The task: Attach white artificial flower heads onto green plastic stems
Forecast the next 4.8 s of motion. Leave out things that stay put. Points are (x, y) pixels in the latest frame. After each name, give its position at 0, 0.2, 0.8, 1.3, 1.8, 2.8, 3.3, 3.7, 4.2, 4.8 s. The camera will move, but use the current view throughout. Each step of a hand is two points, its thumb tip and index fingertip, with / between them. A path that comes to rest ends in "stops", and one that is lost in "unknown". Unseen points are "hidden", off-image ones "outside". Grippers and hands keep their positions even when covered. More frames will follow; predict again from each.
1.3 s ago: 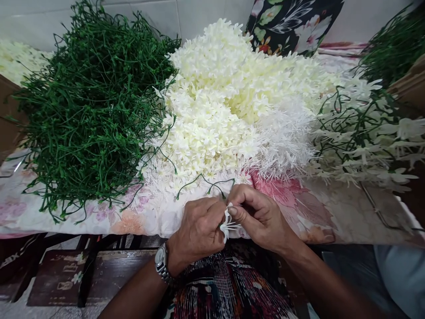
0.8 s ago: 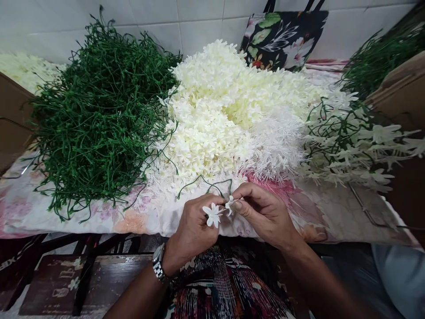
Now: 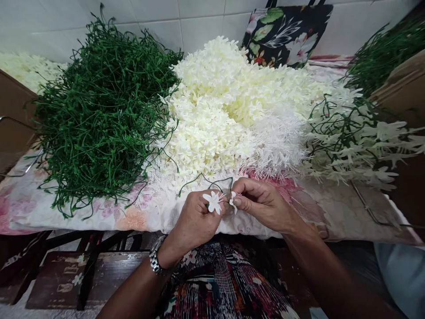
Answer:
green stem with two white flowers: (223, 202) (224, 207) (219, 207) (220, 208) (219, 210) (215, 203) (217, 208) stops
left hand: (224, 203)/(227, 217) (224, 206)/(228, 218) (230, 213)/(226, 219) (230, 209)/(222, 220) (225, 208)/(220, 219) (221, 204)/(222, 209) (217, 206)/(225, 212) (218, 203)/(223, 212) (216, 208)/(216, 219) (218, 206)/(218, 217)
right hand: (232, 198)/(235, 204) (232, 201)/(236, 205) (233, 214)/(231, 216) (231, 213)/(231, 219) (228, 212)/(231, 219) (235, 206)/(232, 196) (233, 205)/(231, 210) (232, 204)/(228, 209) (231, 204)/(227, 209) (229, 203)/(224, 207)

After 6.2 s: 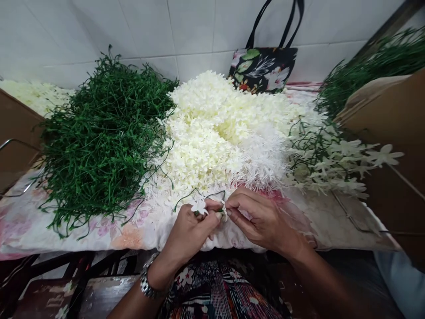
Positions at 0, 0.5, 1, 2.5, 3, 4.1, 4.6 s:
green stem with two white flowers: (211, 210) (339, 104) hidden hidden hidden hidden hidden
forked green plastic stem: (216, 193) (216, 193) (216, 193) (212, 203) (211, 215) (211, 225) (198, 217)
left hand: (219, 213)/(218, 216) (204, 214)/(209, 209) (193, 209)/(201, 210) (214, 196)/(223, 193) (213, 203)/(223, 202) (219, 221)/(226, 219) (212, 213)/(215, 213)
right hand: (232, 208)/(229, 216) (392, 137)/(375, 130) (242, 204)/(234, 210) (233, 212)/(222, 204) (275, 203)/(271, 203) (232, 222)/(224, 220) (236, 216)/(230, 219)

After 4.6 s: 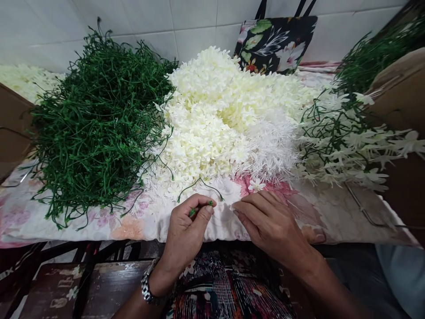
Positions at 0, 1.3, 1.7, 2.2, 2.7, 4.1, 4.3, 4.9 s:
forked green plastic stem: (199, 209) (199, 191) (202, 189) (202, 188) (203, 189) (207, 199) (207, 201) (205, 207)
white flower head: hidden (222, 193) (225, 191) (224, 189) (225, 192) (227, 202) (224, 203) (224, 205)
white plastic stamen: hidden hidden hidden (276, 147) (267, 150) (230, 196) (228, 200) (228, 204)
left hand: (214, 205)/(217, 206) (217, 186)/(215, 194) (219, 184)/(219, 191) (219, 183)/(220, 191) (220, 184)/(219, 190) (225, 193)/(221, 203) (223, 195)/(220, 204) (217, 202)/(223, 203)
right hand: (240, 208)/(233, 211) (271, 155)/(270, 163) (270, 135)/(271, 142) (271, 141)/(266, 150) (272, 151)/(265, 153) (239, 199)/(226, 197) (237, 203)/(227, 201) (235, 204)/(230, 209)

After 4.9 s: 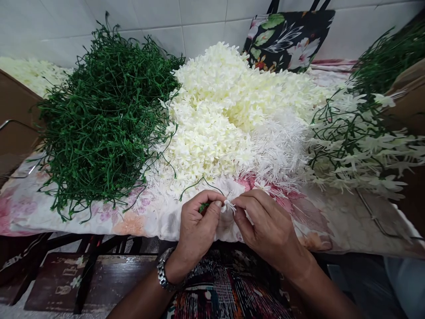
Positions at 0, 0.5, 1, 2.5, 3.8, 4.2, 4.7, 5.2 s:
forked green plastic stem: (207, 206) (207, 207) (205, 206) (207, 217) (223, 226) (215, 220) stops
white flower head: (227, 206) (227, 207) (229, 209) (227, 214) (234, 210) (231, 211) stops
white plastic stamen: (231, 205) (231, 209) (233, 214) (234, 216) hidden hidden hidden hidden
left hand: (220, 202)/(226, 204) (218, 207)/(227, 206) (230, 207)/(228, 209) (218, 210)/(227, 216) (219, 220)/(238, 201) (220, 212)/(229, 217) stops
right hand: (238, 205)/(233, 210) (236, 208)/(232, 214) (235, 206)/(231, 214) (232, 220)/(227, 214) (243, 212)/(238, 217) (239, 212)/(234, 218) (238, 212)/(233, 217) (234, 210)/(232, 216)

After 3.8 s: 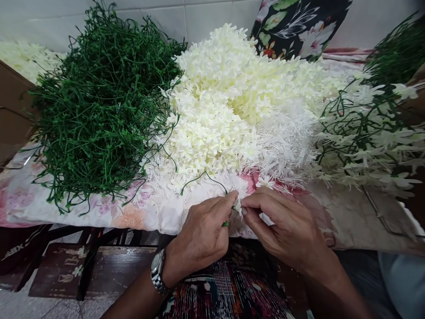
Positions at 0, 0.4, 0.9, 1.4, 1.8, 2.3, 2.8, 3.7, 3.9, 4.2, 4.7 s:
forked green plastic stem: (225, 222) (217, 215) (218, 216) (219, 216) (216, 213) (213, 212) (217, 219) (219, 223) (220, 229) (220, 227) (212, 219)
white flower head: (238, 206) (234, 207) (234, 210) (232, 207) (232, 206) (234, 210) (234, 212) (234, 217) (234, 221) (231, 220) (234, 215)
left hand: (221, 216)/(241, 196) (222, 207)/(232, 212) (222, 207)/(233, 213) (220, 207)/(231, 213) (222, 205)/(230, 213) (224, 207)/(232, 215) (223, 210)/(232, 218) (222, 215)/(235, 224) (223, 219)/(232, 230) (221, 216)/(231, 228) (224, 212)/(234, 217)
right hand: (247, 207)/(241, 213) (243, 208)/(237, 214) (241, 207)/(236, 212) (237, 206)/(234, 211) (236, 206)/(232, 210) (242, 209)/(239, 212) (237, 209)/(239, 217) (231, 215)/(238, 218) (230, 216)/(237, 218) (229, 213)/(237, 216) (232, 212)/(237, 215)

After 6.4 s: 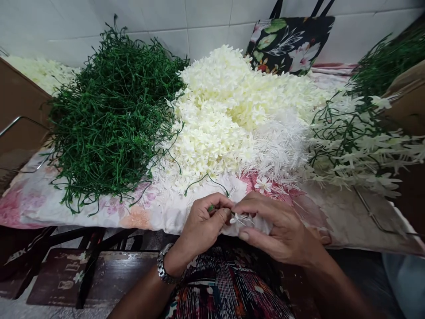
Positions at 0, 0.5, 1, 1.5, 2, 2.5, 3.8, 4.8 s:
forked green plastic stem: (213, 210) (225, 213) (220, 205) (219, 208) (203, 201) (208, 206) (208, 207) (215, 214)
white flower head: (236, 221) (226, 235) (216, 250) (226, 247) (207, 236) (210, 246) (204, 246) (223, 254)
white flower head: (263, 185) (263, 185) (260, 182) (238, 206) (221, 196) (229, 201) (231, 209) (233, 207)
white plastic stamen: (244, 222) (231, 240) (217, 260) (230, 255) hidden hidden hidden (231, 261)
left hand: (235, 211)/(235, 210) (226, 213)/(235, 210) (226, 197)/(229, 200) (236, 200)/(242, 204) (219, 198)/(214, 200) (232, 202)/(222, 208) (238, 203)/(228, 205) (228, 206)/(232, 211)
right hand: (242, 223)/(235, 212) (234, 212)/(230, 218) (268, 182)/(267, 189) (248, 202)/(243, 205) (245, 188)/(243, 194) (235, 202)/(233, 203) (235, 207)/(233, 210) (238, 204)/(235, 208)

